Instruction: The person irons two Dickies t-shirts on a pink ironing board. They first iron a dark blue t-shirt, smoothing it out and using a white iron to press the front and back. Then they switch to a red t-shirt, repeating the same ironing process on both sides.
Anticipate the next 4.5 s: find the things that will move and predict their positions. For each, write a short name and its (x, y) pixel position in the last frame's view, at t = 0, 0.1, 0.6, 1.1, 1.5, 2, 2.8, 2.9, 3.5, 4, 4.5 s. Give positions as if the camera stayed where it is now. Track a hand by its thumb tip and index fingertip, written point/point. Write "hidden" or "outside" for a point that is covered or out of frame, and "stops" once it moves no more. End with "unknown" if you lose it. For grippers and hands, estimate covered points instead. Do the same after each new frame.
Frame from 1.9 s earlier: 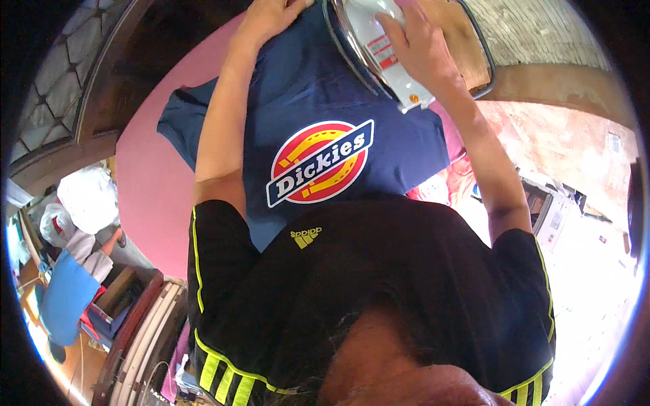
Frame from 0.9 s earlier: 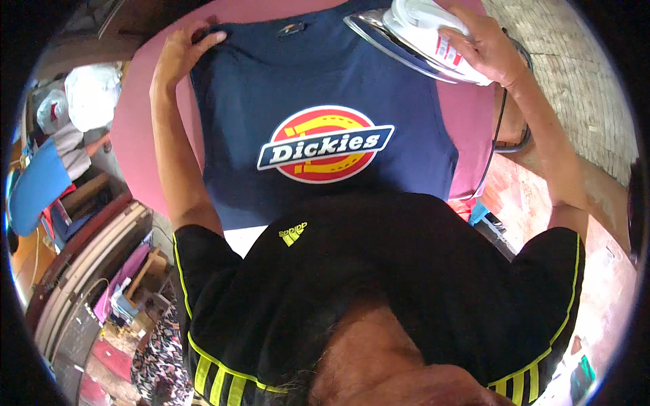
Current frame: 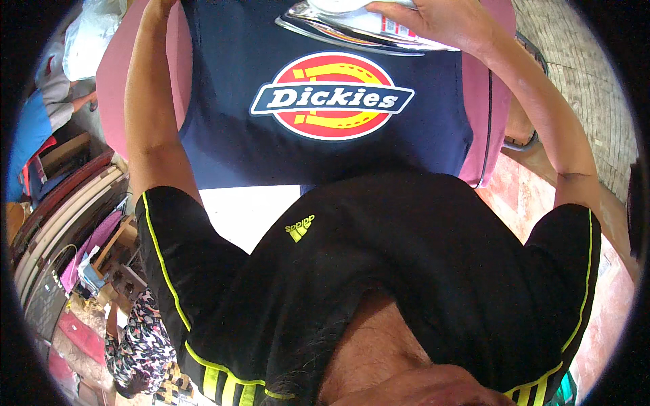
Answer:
white clothes iron: (361, 22) (352, 19) outside (278, 6) outside outside outside outside outside outside outside
right hand: (375, 12)/outside (361, 7)/outside outside outside outside outside outside outside outside outside outside

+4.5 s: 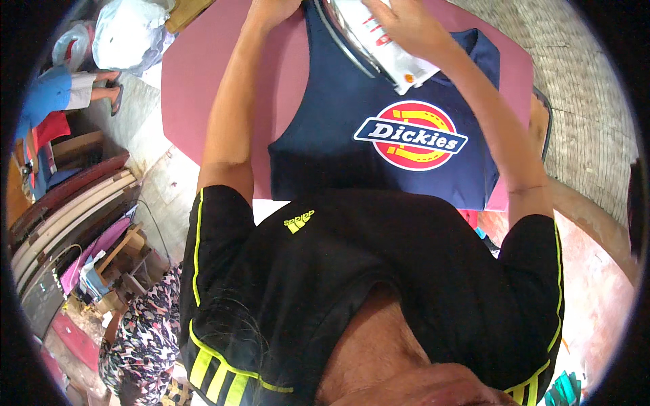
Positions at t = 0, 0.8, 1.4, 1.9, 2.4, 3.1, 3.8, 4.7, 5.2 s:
white clothes iron: (376, 41) (365, 45) (309, 134) (271, 184) (494, 168) (346, 185) (401, 211) (482, 72) (500, 110)
dark blue Dickies t-shirt: (398, 120) (400, 133) (395, 160) (397, 162) (405, 139) (405, 123) stops
left hand: outside (280, 146)/(263, 154) (266, 181)/(252, 176) (248, 211)/(232, 213) (283, 149)/(268, 135) (288, 137)/(274, 136) (346, 147)/(334, 117) (395, 44)/(383, 23) (457, 26)/(458, 19)
right hand: outside (344, 23)/(344, 8) (302, 119)/(292, 99) (265, 187)/(255, 159) (517, 166)/(523, 136) (355, 204)/(369, 180) (409, 229)/(423, 210) (497, 44)/(503, 47) (510, 101)/(516, 93)

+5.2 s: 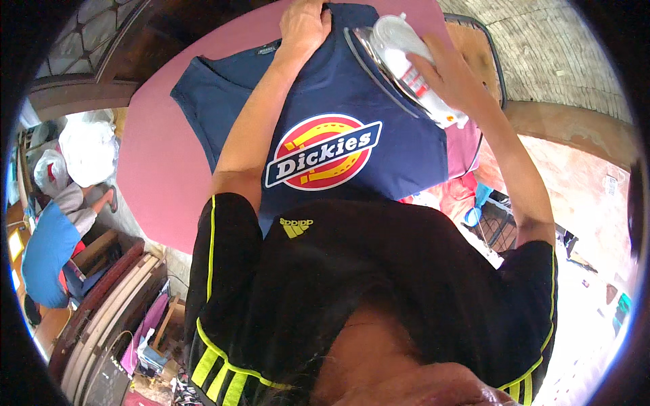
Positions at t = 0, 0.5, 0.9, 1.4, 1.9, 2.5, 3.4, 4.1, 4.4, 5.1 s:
white clothes iron: (404, 71) (413, 68) (395, 42) (389, 56) (327, 70) (314, 92) (413, 73) (431, 71) (459, 137) (451, 160)
left hand: (324, 9)/(322, 1) (326, 7)/(324, 4) (316, 7)/(315, 3) (304, 13)/outside (194, 58)/(185, 64) (191, 56)/(182, 67) (195, 56)/(187, 64) (196, 56)/(187, 56) (364, 68)/(358, 39) (361, 59)/(360, 31)
right hand: (409, 55)/(415, 40) (421, 47)/(428, 35) (399, 15)/(413, 13) (397, 42)/(397, 25) (338, 71)/(340, 44) (314, 80)/(317, 52) (421, 62)/(419, 43) (442, 57)/(440, 35) (480, 133)/(487, 118) (469, 150)/(474, 143)

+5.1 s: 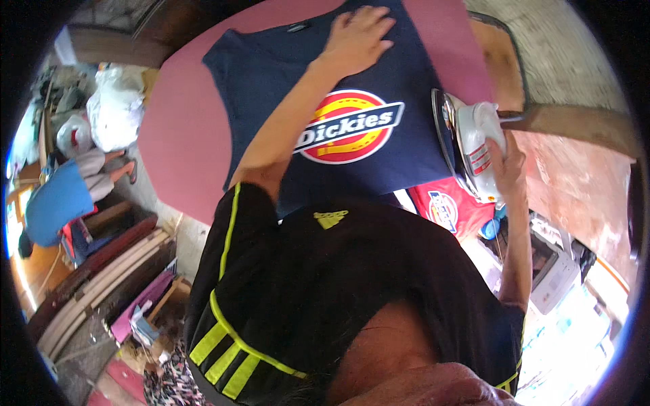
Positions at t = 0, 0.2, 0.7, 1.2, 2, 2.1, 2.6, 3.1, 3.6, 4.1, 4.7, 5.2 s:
white clothes iron: (471, 148) (501, 134) (505, 65) (514, 82) stops
dark blue Dickies t-shirt: (337, 112) (337, 112) (337, 112) (338, 116) (370, 204) (384, 244) (425, 279) (493, 218) (443, 192) (449, 193) stops
left hand: (386, 44)/(386, 17) (292, 50)/(276, 33) (213, 65)/(197, 56) (255, 197)/(234, 199) (220, 238)/(212, 225) (223, 252)/(218, 236) (397, 203)/(399, 196) (459, 168)/(454, 162) (391, 158)/(389, 153) (431, 176)/(435, 170) (451, 153)/(445, 145) (465, 170)/(468, 153)
right hand: (490, 138)/(495, 133) (525, 118)/(526, 123) (518, 46)/(515, 51) (503, 101)/(509, 92) (488, 233)/(492, 229) (483, 276)/(492, 270) (476, 311)/(476, 308) (492, 285)/(492, 282) (442, 257)/(444, 257) (461, 229)/(465, 226) (475, 175)/(480, 170) (485, 194)/(489, 190)

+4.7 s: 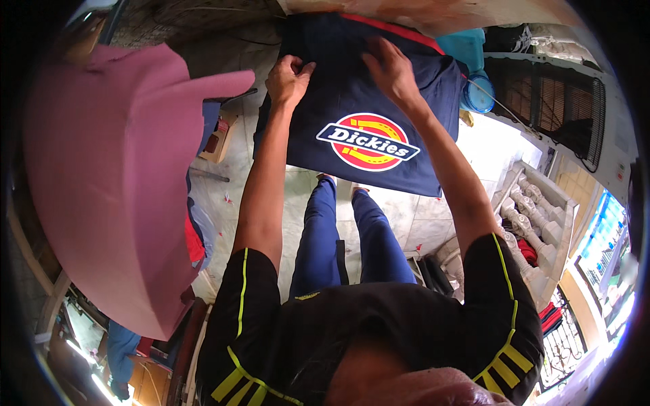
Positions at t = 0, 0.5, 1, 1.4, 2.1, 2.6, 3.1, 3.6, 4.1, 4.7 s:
red Dickies t-shirt: (193, 240) (193, 240) (193, 240) (193, 240) (193, 240) (193, 240) (167, 231) (157, 258) (237, 313) (172, 361)
left hand: (311, 63)/(296, 62) (348, 65)/(329, 41) (345, 117)/(323, 90) (286, 164)/(269, 154) (305, 269)/(304, 267) (207, 251)/(208, 248) (200, 222)/(203, 222) (182, 265)/(184, 262) (206, 336)/(215, 337) (222, 352)/(214, 350)
right hand: (367, 58)/(371, 43) (409, 70)/(410, 58) (434, 97)/(444, 85) (425, 225)/(426, 222) (402, 216)/(401, 211) (132, 276)/(116, 267) (131, 273)/(107, 248) (133, 272)/(106, 244) (225, 334)/(206, 326) outside/(130, 397)

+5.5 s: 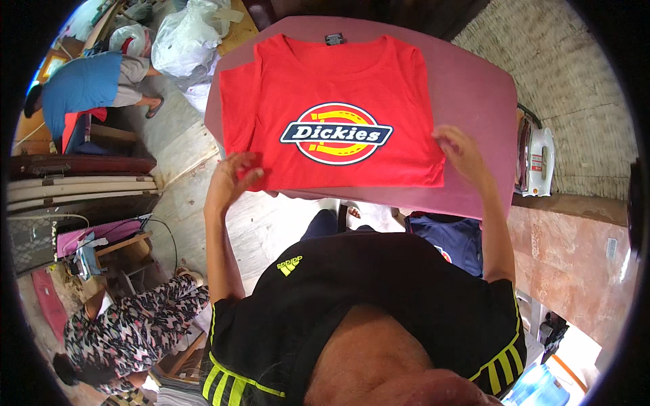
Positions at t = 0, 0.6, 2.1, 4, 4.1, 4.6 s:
red Dickies t-shirt: (335, 117) (336, 129) (322, 114) (163, 277) (160, 282) (257, 284)
left hand: (258, 170)/(252, 154) (327, 63)/(320, 50) (311, 34)/(291, 13) (124, 347)/(115, 340) (130, 352)/(120, 346) (225, 354)/(224, 351)
right hand: (443, 142)/(434, 132) (406, 54)/(406, 43) (437, 68)/(433, 46) (121, 136)/(114, 139) (128, 139)/(121, 142) (271, 171)/(269, 170)

